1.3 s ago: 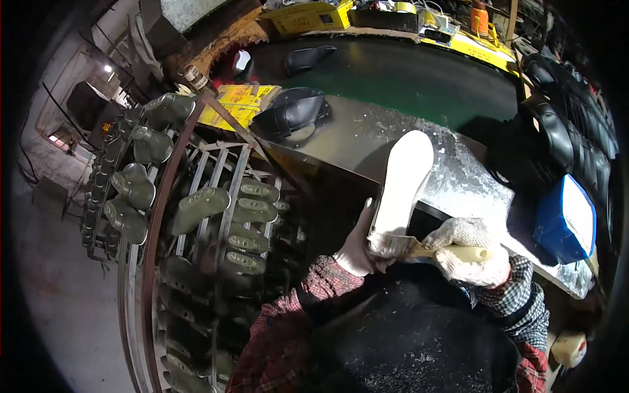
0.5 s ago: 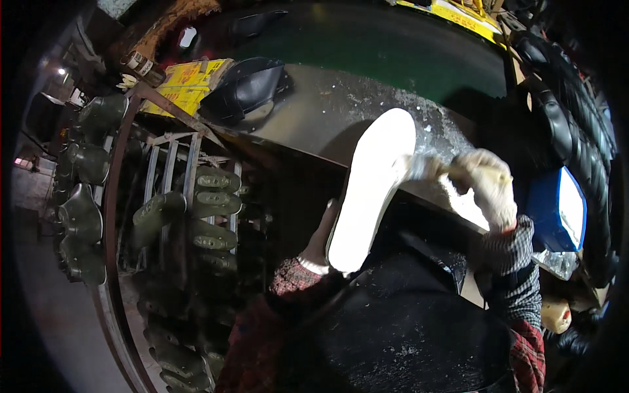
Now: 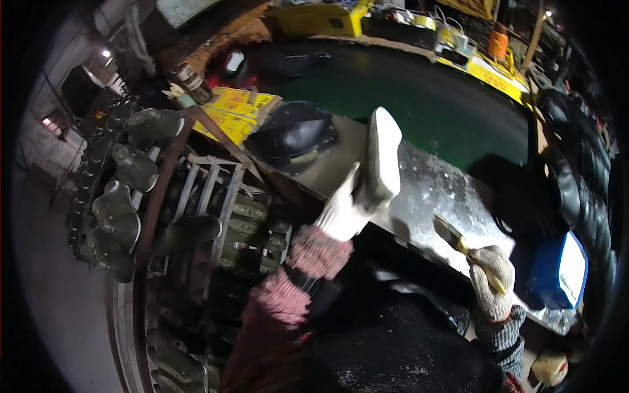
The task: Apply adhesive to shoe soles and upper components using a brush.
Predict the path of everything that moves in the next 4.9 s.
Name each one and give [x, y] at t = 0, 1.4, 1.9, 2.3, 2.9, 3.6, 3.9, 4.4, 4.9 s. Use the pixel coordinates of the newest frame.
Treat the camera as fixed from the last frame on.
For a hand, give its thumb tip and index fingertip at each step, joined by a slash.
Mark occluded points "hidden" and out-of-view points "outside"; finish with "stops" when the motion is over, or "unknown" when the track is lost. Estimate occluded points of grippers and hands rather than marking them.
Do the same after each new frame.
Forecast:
wooden-handled glue brush: [466, 252] [489, 255] [491, 201] [410, 157] [434, 169] [423, 161] [424, 159] [446, 143] [527, 264]
olive shoe last with white insole: [381, 157] [337, 56] stops
black leather shoe upper: [292, 135] [379, 182] [392, 177] stops
black leather shoe upper: [301, 64] [301, 64] [301, 64] [301, 64] [281, 31] [282, 36] [277, 34] [256, 111] [248, 117]
left hand: [351, 175]/[375, 177] [366, 226]/[370, 213] [282, 113]/[286, 103] [247, 78]/[261, 88] [266, 51]/[275, 53] [300, 77]/[298, 63] [302, 81]/[295, 75] [232, 134]/[251, 136] [302, 177]/[305, 162]
right hand: [473, 269]/[474, 256] [496, 277]/[499, 264] [473, 251]/[474, 225] [420, 191]/[411, 175] [431, 197]/[432, 197] [435, 192]/[425, 185] [425, 187]/[423, 181] [438, 179]/[437, 158] [516, 296]/[523, 279]

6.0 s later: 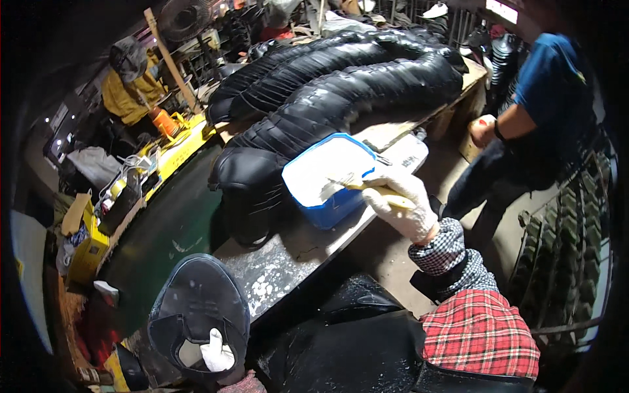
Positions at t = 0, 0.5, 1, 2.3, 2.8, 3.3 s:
wooden-handled glue brush: [364, 190] [310, 228] [252, 292] [256, 303] [297, 272] [280, 271]
black leather shoe upper: [199, 314] [220, 320] [207, 335] [189, 326] [142, 321] hidden
left hand: [215, 333]/[216, 326] [235, 337]/[239, 336] [220, 344]/[222, 334] [222, 335]/[215, 322] [149, 316]/[147, 307] [118, 287]/[123, 283]
right hand: [367, 198]/[367, 185] [327, 238]/[317, 223] [256, 273]/[253, 271] [282, 315]/[261, 303] [312, 272]/[308, 260] [294, 274]/[289, 262]

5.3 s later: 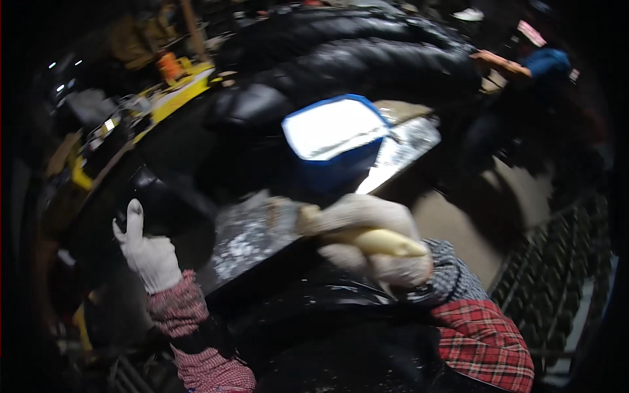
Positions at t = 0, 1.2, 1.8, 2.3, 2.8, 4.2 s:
wooden-handled glue brush: [339, 229] [375, 138] [392, 163] [354, 154] [259, 175] [139, 308]
black leather shoe upper: [162, 201] [173, 257] [181, 258] [173, 257] [172, 267] [169, 237]
left hand: [147, 228]/[133, 202] [200, 289]/[192, 279] [210, 305]/[198, 296] [184, 293]/[177, 285] [196, 280]/[205, 283] [190, 283]/[187, 267]
right hand: [326, 259]/[319, 224] [377, 138]/[377, 128] [390, 173]/[394, 160] [355, 168]/[354, 141] [281, 179]/[275, 165] [157, 339]/[133, 315]

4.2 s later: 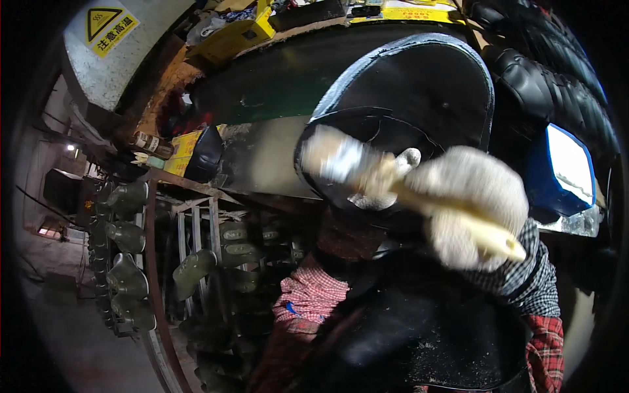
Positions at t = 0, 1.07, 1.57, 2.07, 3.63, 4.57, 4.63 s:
wooden-handled glue brush: [408, 194] [393, 233] [508, 199] [511, 180] [473, 199] [512, 229] [521, 221]
black leather shoe upper: [398, 128] [404, 120] [401, 124] [380, 149] [300, 141] [334, 139] [327, 144]
left hand: [389, 183]/[393, 166] [388, 170]/[390, 145] [406, 146]/[416, 137] [387, 172]/[412, 173] [328, 193]/[323, 187] [358, 129]/[356, 113] [351, 128]/[350, 112]
right hand: [395, 241]/[395, 196] [403, 261]/[396, 232] [515, 196]/[511, 192] [518, 182]/[515, 178] [475, 219]/[467, 198] [505, 244]/[509, 224] [513, 240]/[518, 217]

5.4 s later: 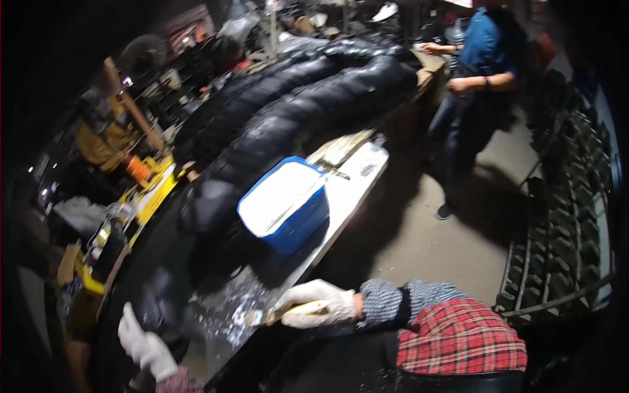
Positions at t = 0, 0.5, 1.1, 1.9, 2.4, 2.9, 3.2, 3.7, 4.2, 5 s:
wooden-handled glue brush: [283, 312] [295, 318] [286, 320] [255, 302] [255, 301] [259, 294] [252, 295] [213, 342] outside [151, 373]
black leather shoe upper: [162, 303] [159, 279] [161, 279] [145, 337] [174, 358] [159, 362] [117, 332] stops
left hand: [138, 331]/[125, 307] [133, 302]/[119, 275] [132, 300]/[123, 281] [159, 356]/[150, 352] [171, 387]/[153, 370] [173, 371]/[165, 365] [156, 334]/[148, 324] outside outside unknown
right hand: [290, 322]/[279, 312] [303, 327]/[292, 314] [302, 329]/[290, 315] [264, 313]/[255, 299] [263, 303]/[262, 293] [265, 292]/[264, 286] [260, 287]/[262, 283] [221, 352]/[215, 337] unknown

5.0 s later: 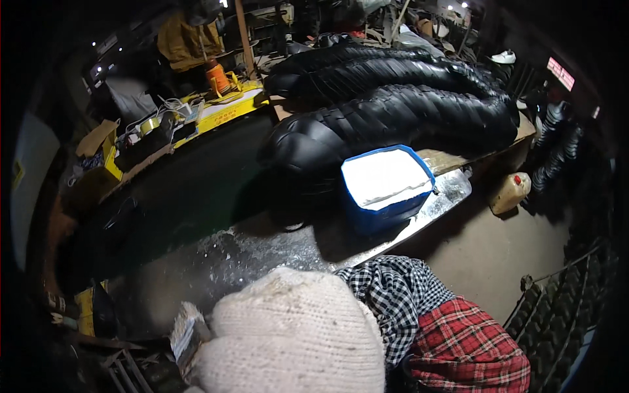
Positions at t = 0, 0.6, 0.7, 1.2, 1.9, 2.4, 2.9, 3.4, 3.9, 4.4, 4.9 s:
wooden-handled glue brush: [197, 349] [391, 209] [431, 165] [423, 179] [254, 321] [219, 292] [281, 343] [245, 284] [261, 300] [357, 292] [386, 308]
olive shoe last with white insole: outside [150, 377] [159, 357] [231, 324] [247, 321] [250, 311] [238, 319] [246, 323] [168, 288] hidden hidden
left hand: [123, 377]/outside outside/[148, 373] outside/[166, 360] [215, 353]/[253, 345] [232, 347]/[269, 343] [224, 342]/[254, 327] [220, 346]/[238, 333] [222, 348]/[248, 335] [158, 316]/[170, 309] [222, 192]/[239, 200] [246, 175]/[258, 189]
right hand: outside [407, 234]/[385, 198] [448, 165]/[435, 159] [432, 169]/[427, 167] [245, 305]/[243, 301] [220, 312]/[221, 308] [286, 335]/[274, 333] [261, 288]/[250, 282] [266, 312]/[273, 314] [347, 307]/[342, 291] [380, 324]/[378, 312]

